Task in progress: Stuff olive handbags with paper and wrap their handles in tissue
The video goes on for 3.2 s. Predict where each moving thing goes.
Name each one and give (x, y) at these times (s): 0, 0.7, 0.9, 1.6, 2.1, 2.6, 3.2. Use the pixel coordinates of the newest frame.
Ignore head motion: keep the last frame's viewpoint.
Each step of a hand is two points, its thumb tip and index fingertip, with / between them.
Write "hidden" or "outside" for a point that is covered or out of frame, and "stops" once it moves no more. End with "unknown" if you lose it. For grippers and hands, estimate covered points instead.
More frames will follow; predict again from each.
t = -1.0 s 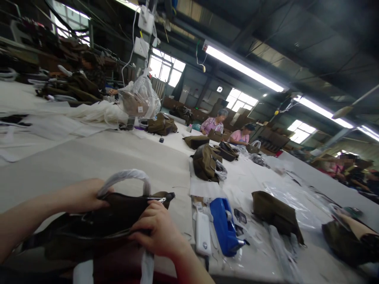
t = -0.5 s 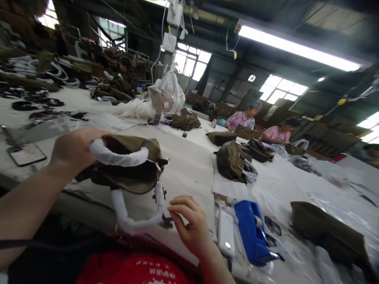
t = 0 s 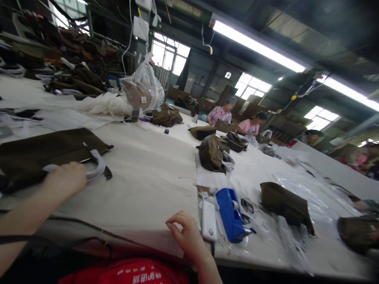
sheet of off-white stuffing paper: (151, 181) (151, 181) (148, 187) (128, 207) (122, 216) (126, 184) (115, 168)
left hand: (91, 172)/(82, 174) (162, 218)/(162, 216) (164, 217)/(165, 220) (155, 195)/(156, 193) (151, 194)/(153, 194) (131, 179)/(134, 181) (112, 177)/(116, 180)
right hand: (169, 225)/(166, 227) (185, 185)/(184, 177) (182, 180)/(183, 179) (202, 203)/(199, 205) (183, 184)/(180, 182) (177, 175)/(175, 172) (162, 182)/(162, 188)

